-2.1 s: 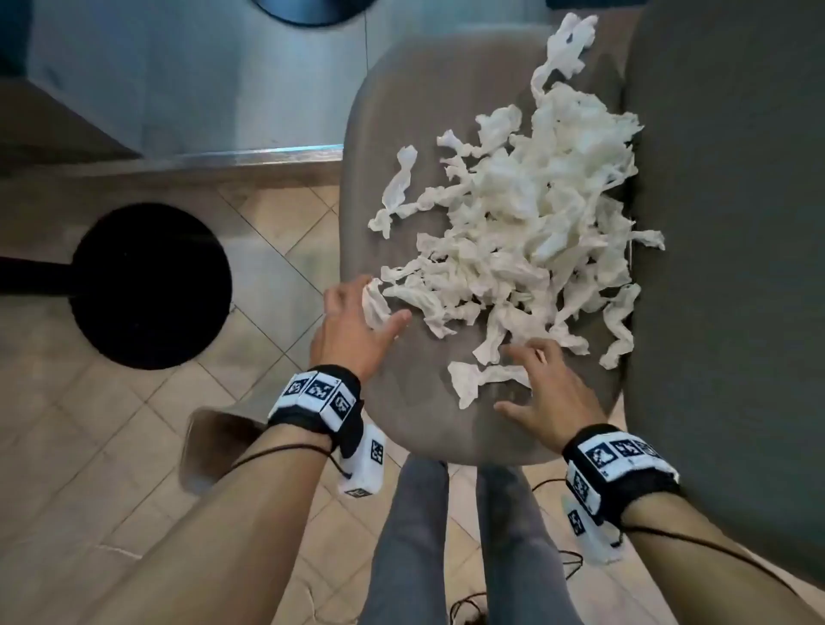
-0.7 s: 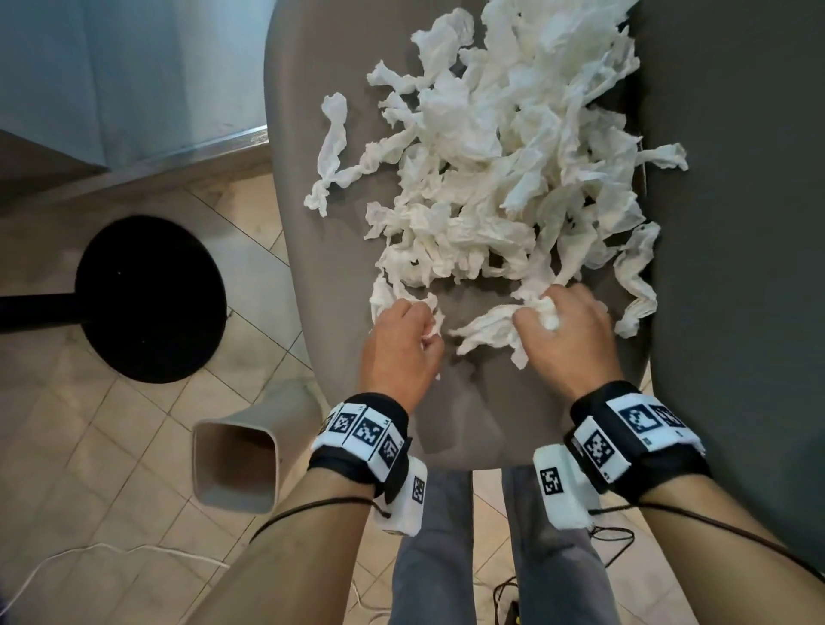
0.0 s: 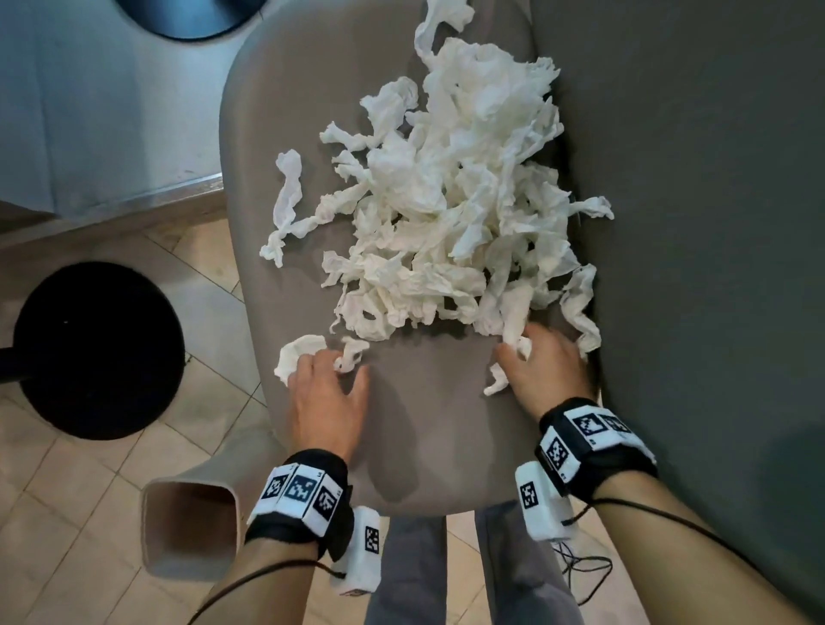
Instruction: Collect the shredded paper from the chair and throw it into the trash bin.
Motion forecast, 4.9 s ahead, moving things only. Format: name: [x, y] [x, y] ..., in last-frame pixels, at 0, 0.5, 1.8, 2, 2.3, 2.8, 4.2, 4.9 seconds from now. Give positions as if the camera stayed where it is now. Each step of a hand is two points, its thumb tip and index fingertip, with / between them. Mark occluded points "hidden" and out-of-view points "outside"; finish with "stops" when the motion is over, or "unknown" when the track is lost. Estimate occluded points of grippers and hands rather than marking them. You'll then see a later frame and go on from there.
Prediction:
wad of shredded white paper: [320, 357] [461, 354] [450, 373] [434, 373] [412, 403] [291, 550] [178, 537] hidden
wad of shredded white paper: [509, 358] [555, 372] [559, 389] [562, 388] [556, 394] [418, 473] [181, 530] hidden
left hand: [365, 366]/[344, 361] [481, 360]/[498, 332] [470, 388]/[449, 389] [449, 399]/[451, 389] [400, 438]/[422, 394] [274, 546]/[279, 546] [184, 564]/[172, 541] [241, 421]/[245, 398]
right hand: [500, 344]/[508, 343] [572, 350]/[574, 332] [572, 343]/[584, 371] [559, 369]/[571, 371] [566, 382]/[566, 363] [363, 438]/[371, 449] [199, 555]/[183, 533] [386, 398]/[367, 371]

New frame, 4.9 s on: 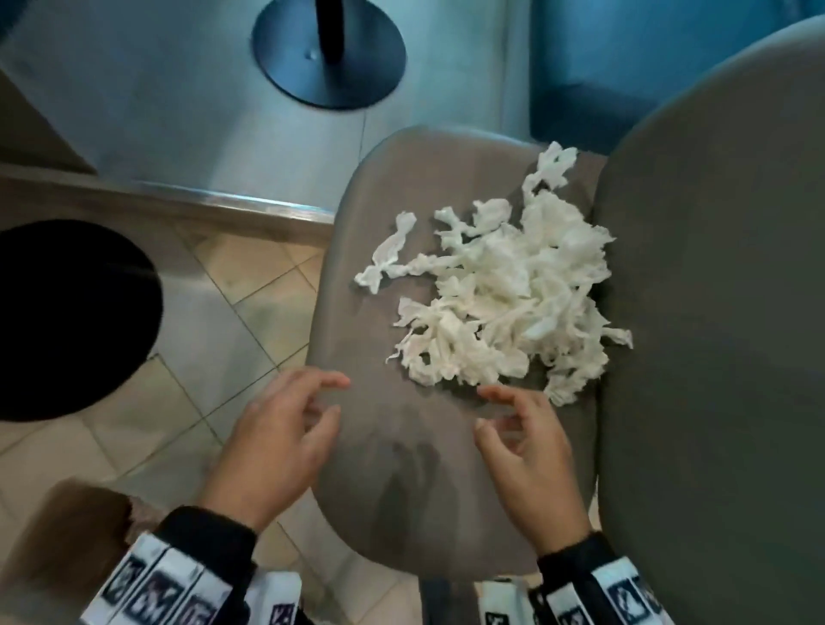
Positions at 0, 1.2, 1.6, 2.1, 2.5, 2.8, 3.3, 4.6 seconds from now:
wad of shredded white paper: [432, 345] [470, 328] [479, 338] [459, 350] [443, 365] [431, 386] [426, 318] [217, 608]
wad of shredded white paper: [500, 363] [520, 361] [553, 387] [538, 383] [502, 374] [534, 394] [516, 391] [271, 523]
left hand: [340, 407]/[356, 386] [449, 328]/[463, 307] [449, 313]/[445, 335] [458, 358]/[442, 337] [446, 369]/[435, 366] [413, 399]/[433, 373] [434, 328]/[420, 314] [213, 535]/[238, 558]
right hand: [477, 424]/[475, 394] [512, 348]/[518, 341] [554, 367]/[550, 384] [514, 382]/[514, 368] [489, 385]/[496, 384] [533, 403]/[536, 385] [517, 374]/[532, 362] [253, 442]/[277, 491]

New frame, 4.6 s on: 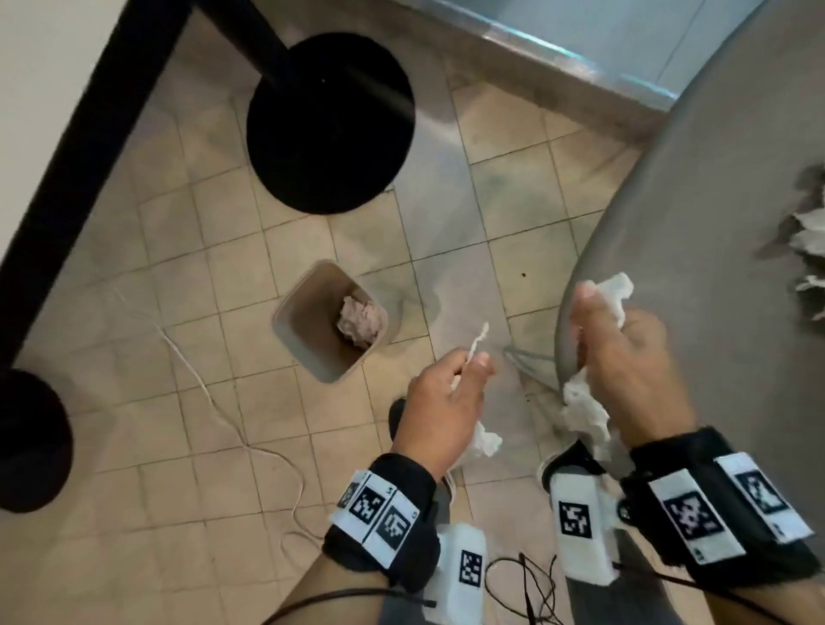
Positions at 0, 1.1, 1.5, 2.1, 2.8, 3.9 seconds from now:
pile of shredded white paper: [812, 245] [812, 245] [812, 245] [812, 245] outside [778, 265]
wad of shredded white paper: [477, 412] [316, 323] hidden hidden hidden hidden
wad of shredded white paper: [593, 367] [331, 328] hidden hidden hidden hidden
wad of shredded white paper: hidden hidden hidden [811, 195] outside outside
left hand: [487, 352]/[496, 383] [325, 337]/[327, 318] [376, 398]/[387, 394] unknown
right hand: [583, 281]/[580, 342] [331, 332]/[324, 311] [443, 416]/[425, 395] unknown

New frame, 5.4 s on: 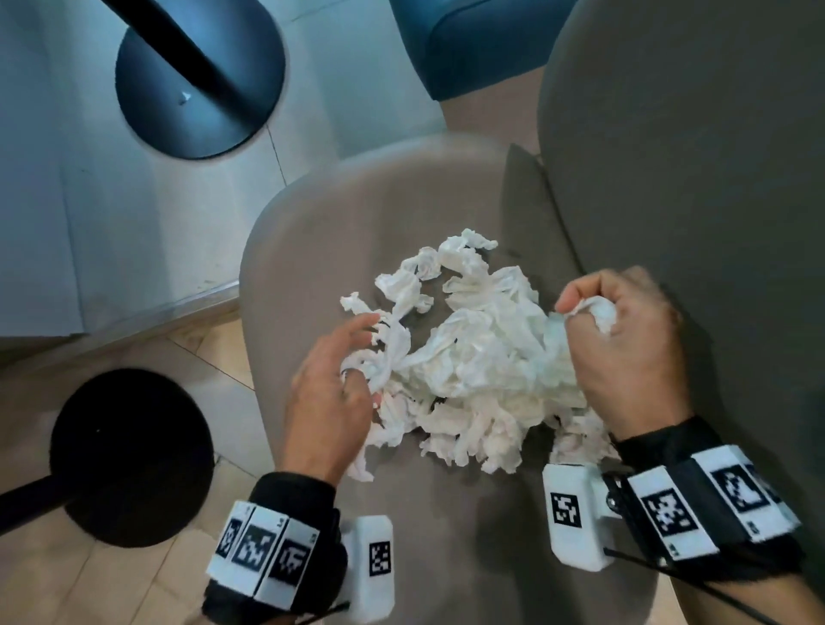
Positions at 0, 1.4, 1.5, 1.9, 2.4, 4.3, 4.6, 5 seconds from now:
pile of shredded white paper: [477, 354] [475, 320] stops
wad of shredded white paper: [374, 365] [447, 532] [462, 555] outside outside hidden hidden hidden
wad of shredded white paper: [570, 341] outside outside outside outside hidden hidden hidden
left hand: [349, 371]/[384, 324] [459, 581]/[452, 537] outside/[483, 581] outside outside unknown
right hand: [582, 318]/[563, 319] [822, 553]/[786, 555] [822, 580]/[776, 582] outside outside unknown

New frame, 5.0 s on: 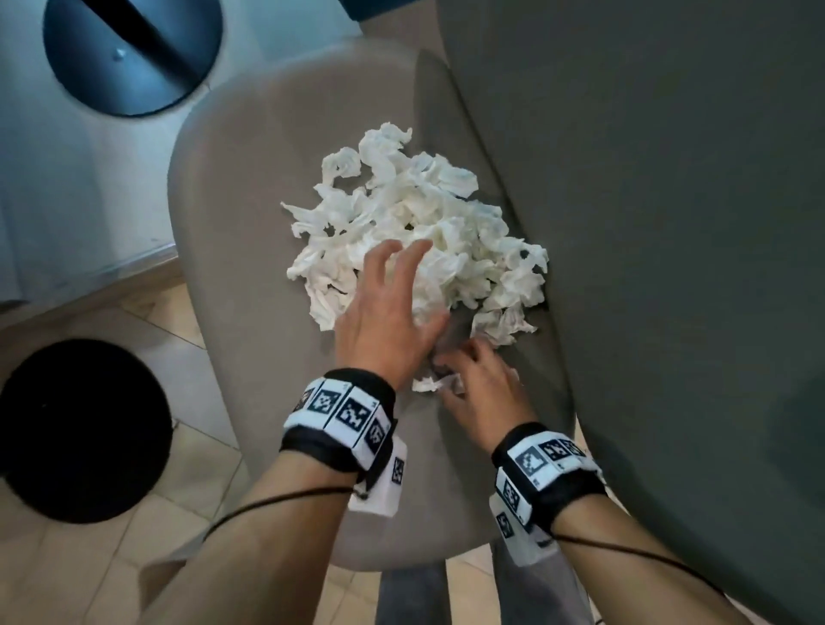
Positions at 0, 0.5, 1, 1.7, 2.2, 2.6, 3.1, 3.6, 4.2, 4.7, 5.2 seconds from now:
wad of shredded white paper: [330, 296] [348, 318] [349, 337] [304, 338] [297, 342] [313, 334] [308, 368] [373, 374] [325, 401] [359, 417] [362, 443]
wad of shredded white paper: [505, 313] [492, 330] [500, 287] [478, 321] [481, 339] [492, 349] [492, 372] [487, 377] [517, 355] [503, 379] [519, 404]
left hand: [445, 310]/[429, 248] [299, 292]/[317, 306] [342, 318]/[331, 297] [302, 321]/[296, 323] [265, 318]/[266, 348] [303, 312]/[281, 286] [282, 330]/[286, 364] [370, 331]/[362, 332] [286, 390]/[283, 383] [354, 399]/[343, 404] [352, 429]/[354, 431]
right hand: [443, 390]/[438, 367] [497, 334]/[471, 333] [446, 250]/[448, 240] [415, 325]/[408, 293] [471, 279]/[497, 314] [493, 299]/[493, 285] [507, 338]/[502, 322] [495, 352]/[481, 339] [542, 360]/[534, 348] [511, 371]/[514, 356] [502, 365]/[517, 371]

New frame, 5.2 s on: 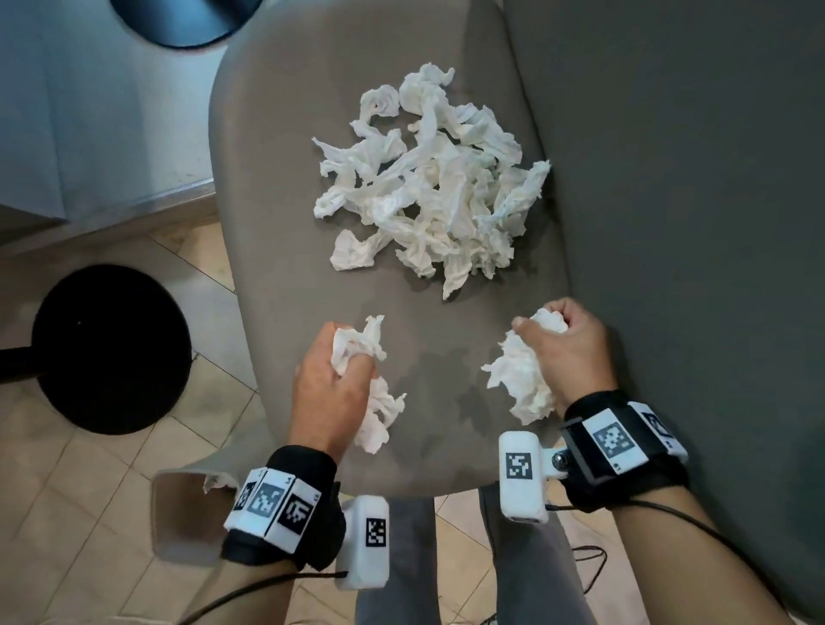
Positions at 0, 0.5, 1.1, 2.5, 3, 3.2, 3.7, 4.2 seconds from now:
pile of shredded white paper: [432, 180] [432, 180] [432, 180] [432, 180] [432, 180] [432, 180] [432, 180] [428, 211]
wad of shredded white paper: [369, 380] [361, 477] [224, 624] hidden hidden hidden hidden hidden
wad of shredded white paper: [526, 365] [509, 349] [214, 533] hidden hidden hidden hidden hidden
left hand: [362, 355]/[364, 358] [318, 410]/[351, 442] [200, 567]/[216, 608] unknown
right hand: [516, 318]/[529, 324] [505, 243]/[494, 270] [233, 523]/[184, 490] unknown

